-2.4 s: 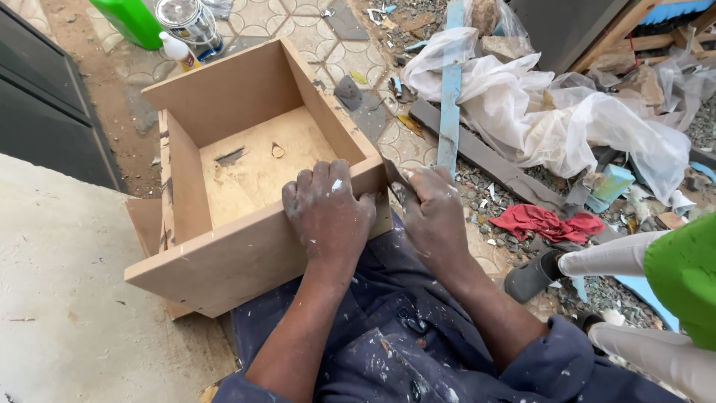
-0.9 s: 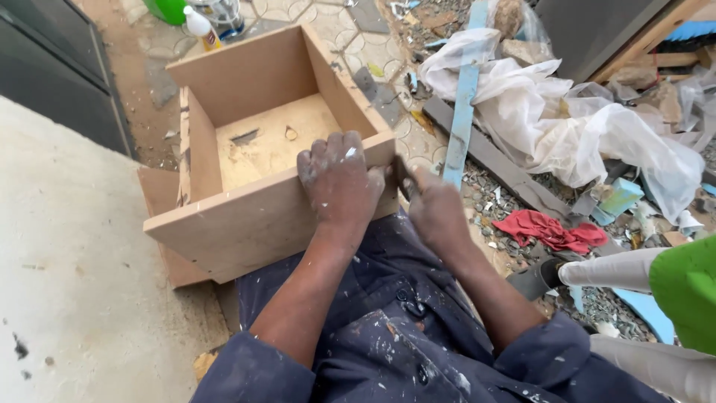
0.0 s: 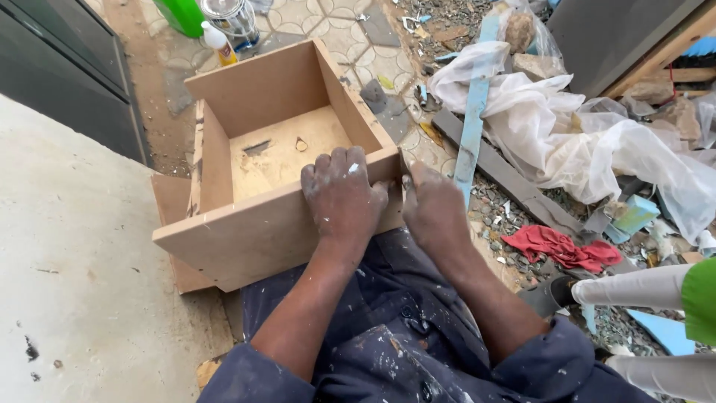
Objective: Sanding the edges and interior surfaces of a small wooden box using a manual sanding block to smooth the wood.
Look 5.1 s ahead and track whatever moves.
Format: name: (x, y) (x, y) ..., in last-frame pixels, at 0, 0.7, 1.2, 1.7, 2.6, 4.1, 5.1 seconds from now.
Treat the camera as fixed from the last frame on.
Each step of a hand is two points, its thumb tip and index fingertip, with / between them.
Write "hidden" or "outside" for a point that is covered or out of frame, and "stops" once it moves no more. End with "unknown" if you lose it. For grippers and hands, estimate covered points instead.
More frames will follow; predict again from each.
small wooden drawer box: (280, 168) (285, 174) (288, 166) (280, 165) (282, 163) (289, 156) (283, 160)
folded piece of sandpaper: (405, 168) (401, 162) (397, 167) (414, 213) (389, 222) (392, 197) (384, 220)
left hand: (374, 189)/(360, 169) (372, 190)/(356, 170) (371, 190)/(355, 166) (365, 170)/(334, 148) (369, 151)/(347, 157) (355, 190)/(351, 156) (356, 216)/(348, 175)
right hand: (411, 194)/(407, 191) (408, 190)/(403, 192) (395, 201)/(403, 195) (419, 224)/(419, 220) (391, 236)/(389, 228) (389, 213)/(382, 192) (369, 232)/(376, 206)

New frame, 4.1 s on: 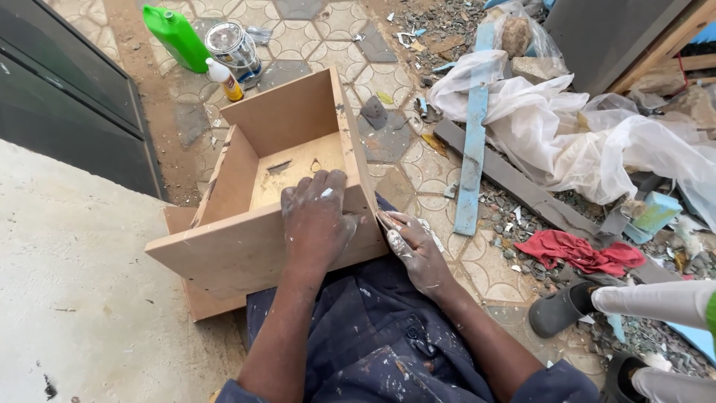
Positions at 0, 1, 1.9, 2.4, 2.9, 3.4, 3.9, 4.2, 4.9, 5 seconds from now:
small wooden drawer box: (282, 188) (276, 193) (275, 196) (274, 194) (271, 194) (271, 190) (277, 200) (272, 197) (269, 195) (269, 189)
folded piece of sandpaper: (387, 222) (378, 246) (376, 228) (378, 231) (381, 224) (381, 242) (385, 242) (383, 232) (385, 239) (386, 223)
left hand: (348, 217)/(343, 185) (351, 243)/(341, 203) (345, 239)/(346, 202) (348, 238)/(347, 201) (343, 240)/(349, 206) stops
right hand: (384, 237)/(378, 217) (364, 259)/(370, 233) (369, 248)/(378, 218) (370, 246)/(378, 218) (368, 228)/(368, 205) (376, 242)/(370, 232) (386, 238)/(379, 232) (381, 234)/(378, 230) (380, 236)/(377, 233) (383, 230)/(376, 228)

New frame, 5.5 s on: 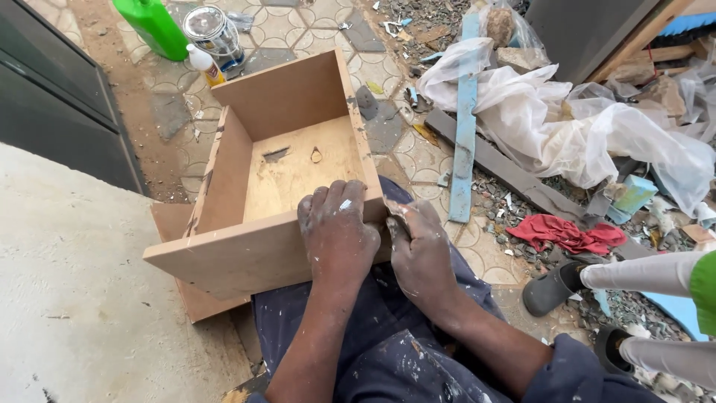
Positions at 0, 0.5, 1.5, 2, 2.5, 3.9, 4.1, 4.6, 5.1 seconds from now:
folded piece of sandpaper: (395, 216) (393, 221) (395, 229) (392, 213) (391, 208) (392, 235) (382, 211) stops
left hand: (355, 229)/(362, 193) (357, 231)/(361, 194) (353, 229)/(358, 194) (352, 230)/(356, 197) (354, 231)/(353, 199) (377, 190)/(351, 195) (369, 187)/(353, 195) (370, 200)/(352, 186) (370, 202)/(353, 188)
right hand: (385, 219)/(383, 206) (387, 227)/(387, 216) (388, 226)/(385, 221) (385, 217)/(385, 221) (376, 213)/(385, 209) (383, 249)/(383, 232) (381, 223)/(376, 208) (384, 222)/(380, 207) (372, 224)/(375, 207)

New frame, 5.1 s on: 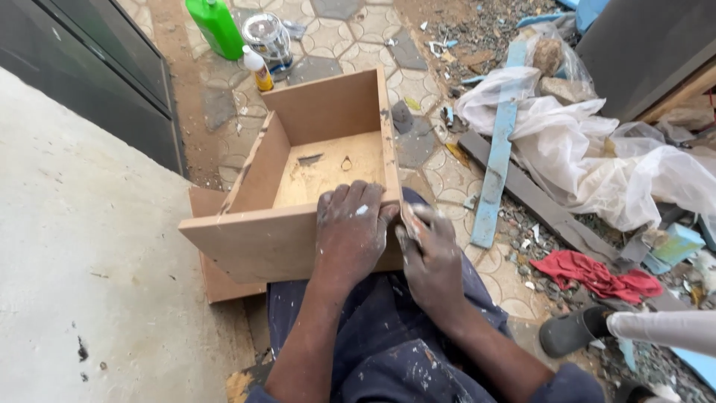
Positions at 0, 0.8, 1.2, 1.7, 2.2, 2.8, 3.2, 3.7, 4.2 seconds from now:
folded piece of sandpaper: (408, 223) (405, 210) (405, 218) (406, 216) (410, 238) (404, 221) (402, 216) (398, 273) (373, 269)
left hand: (397, 207)/(382, 192) (395, 210)/(381, 196) (393, 210)/(379, 196) (392, 214)/(378, 198) (396, 213)/(381, 199) (393, 214)/(378, 200) (390, 213)/(376, 198) (394, 197)/(376, 190) (380, 182)/(376, 203)
right hand: (396, 229)/(400, 213) (398, 224)/(395, 216) (393, 230)/(394, 216) (397, 234)/(395, 209) (404, 249)/(402, 234) (398, 233)/(397, 223) (398, 228)/(398, 218) (398, 290)/(395, 270) (368, 280)/(359, 269)

